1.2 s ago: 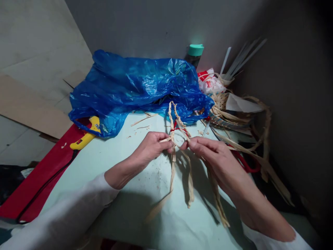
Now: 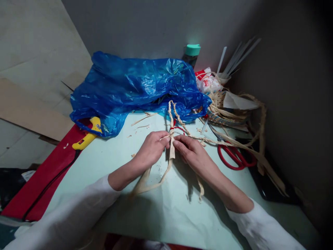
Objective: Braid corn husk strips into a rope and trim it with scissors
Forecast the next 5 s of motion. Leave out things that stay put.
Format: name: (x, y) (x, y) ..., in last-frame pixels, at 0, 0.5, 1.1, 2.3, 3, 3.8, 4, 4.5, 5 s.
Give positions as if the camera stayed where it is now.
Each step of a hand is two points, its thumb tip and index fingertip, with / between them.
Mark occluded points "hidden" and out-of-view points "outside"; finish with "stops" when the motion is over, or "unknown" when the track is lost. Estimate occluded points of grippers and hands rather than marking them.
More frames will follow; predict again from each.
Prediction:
left hand: (171, 138)/(168, 147) (168, 137)/(167, 148) (169, 141)/(168, 147) (173, 135)/(174, 140) (177, 141)/(175, 141) (176, 144)/(173, 145) (175, 143)/(172, 143) (174, 146)/(172, 140) (171, 147)/(170, 155)
right hand: (173, 140)/(171, 147) (172, 137)/(172, 149) (174, 139)/(173, 151) (176, 137)/(177, 146) (176, 143)/(173, 151) (173, 159)/(168, 155) (171, 152)/(170, 155) (170, 140)/(174, 153) (173, 142)/(175, 156)

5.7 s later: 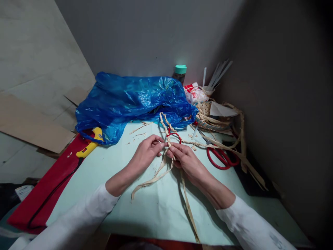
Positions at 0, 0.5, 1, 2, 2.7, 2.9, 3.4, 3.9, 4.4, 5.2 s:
left hand: (166, 144)/(166, 146) (171, 149)/(168, 149) (169, 153)/(169, 155) (167, 153)/(169, 155) (171, 162)/(171, 171) (166, 149)/(164, 159) (170, 153)/(168, 161) (168, 155)/(167, 165) (171, 152)/(171, 159) (162, 152)/(164, 158)
right hand: (168, 147)/(169, 155) (167, 148)/(168, 152) (172, 157)/(173, 159) (165, 149)/(170, 161) (166, 150)/(167, 160) (166, 151)/(168, 162) (169, 154)/(170, 164) (173, 162)/(173, 164) (171, 148)/(175, 159) (166, 151)/(166, 165)

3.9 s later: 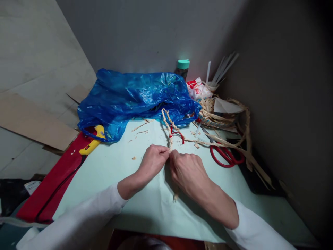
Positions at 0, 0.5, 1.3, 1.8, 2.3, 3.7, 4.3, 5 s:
corn husk braid with red tie: (171, 142) (169, 140) (168, 140) (168, 141) (170, 140) (167, 143) (162, 142) (164, 144)
left hand: (170, 153)/(169, 163) (173, 150)/(173, 157) (164, 149)/(166, 156) (167, 162)/(170, 166) (165, 144)/(166, 148) (168, 156)/(168, 159) (165, 154)/(167, 154) (160, 157)/(162, 163)
right hand: (175, 160)/(175, 162) (173, 146)/(177, 157) (168, 149)/(168, 163) (168, 151)/(172, 165) (167, 150)/(169, 160) (175, 167)/(169, 164) (167, 154)/(167, 155) (168, 156)/(170, 163)

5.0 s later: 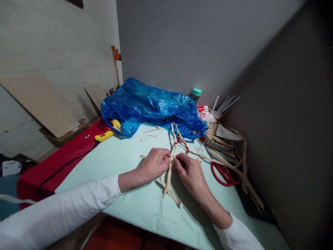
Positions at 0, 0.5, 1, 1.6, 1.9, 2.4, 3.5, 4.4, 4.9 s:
left hand: (169, 159)/(169, 165) (171, 162)/(171, 168) (177, 177)/(176, 168) (179, 161)/(175, 164) (178, 160)/(173, 161) (175, 164)/(174, 167) (176, 161)/(175, 162) (177, 177)/(176, 184) (183, 160)/(179, 165)
right hand: (175, 160)/(176, 167) (176, 162)/(173, 170) (174, 157)/(175, 166) (176, 158)/(176, 163) (176, 161)/(175, 159) (178, 167)/(177, 172) (173, 158)/(174, 170) (175, 159)/(171, 166) (178, 158)/(180, 170)

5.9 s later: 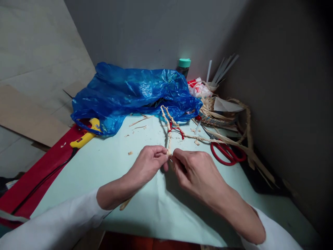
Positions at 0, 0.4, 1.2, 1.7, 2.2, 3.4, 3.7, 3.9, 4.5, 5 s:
left hand: (170, 158)/(171, 164) (169, 155)/(171, 160) (168, 159)/(167, 159) (170, 167)/(171, 175) (172, 154)/(172, 157) (174, 161)/(176, 166) (173, 161)/(176, 168) (171, 164)/(171, 174) (173, 178)/(175, 185) (175, 159)/(171, 165)
right hand: (176, 163)/(175, 169) (170, 167)/(167, 170) (170, 154)/(172, 170) (170, 156)/(174, 171) (169, 156)/(167, 172) (166, 183)/(164, 181) (173, 155)/(170, 166) (170, 157)/(173, 173) (170, 159)/(177, 176) (172, 160)/(169, 173)

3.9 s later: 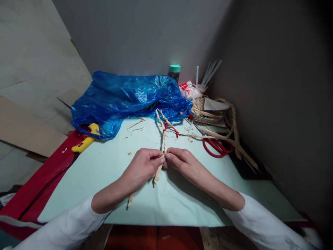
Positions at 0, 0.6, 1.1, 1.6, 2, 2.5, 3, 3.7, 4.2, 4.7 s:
left hand: (167, 159)/(168, 168) (170, 172)/(172, 178) (169, 154)/(166, 160) (165, 160)/(164, 173) (168, 158)/(169, 166) (166, 159)/(167, 172) (168, 173)/(163, 183) (169, 157)/(169, 162) (168, 161)/(164, 166) (164, 165)/(162, 173)
right hand: (166, 153)/(169, 167) (165, 155)/(172, 169) (167, 156)/(166, 167) (172, 164)/(173, 170) (163, 173)/(164, 176) (165, 156)/(166, 171) (167, 159)/(178, 172) (165, 159)/(166, 173) (165, 165)/(168, 176) (165, 171)/(164, 174)

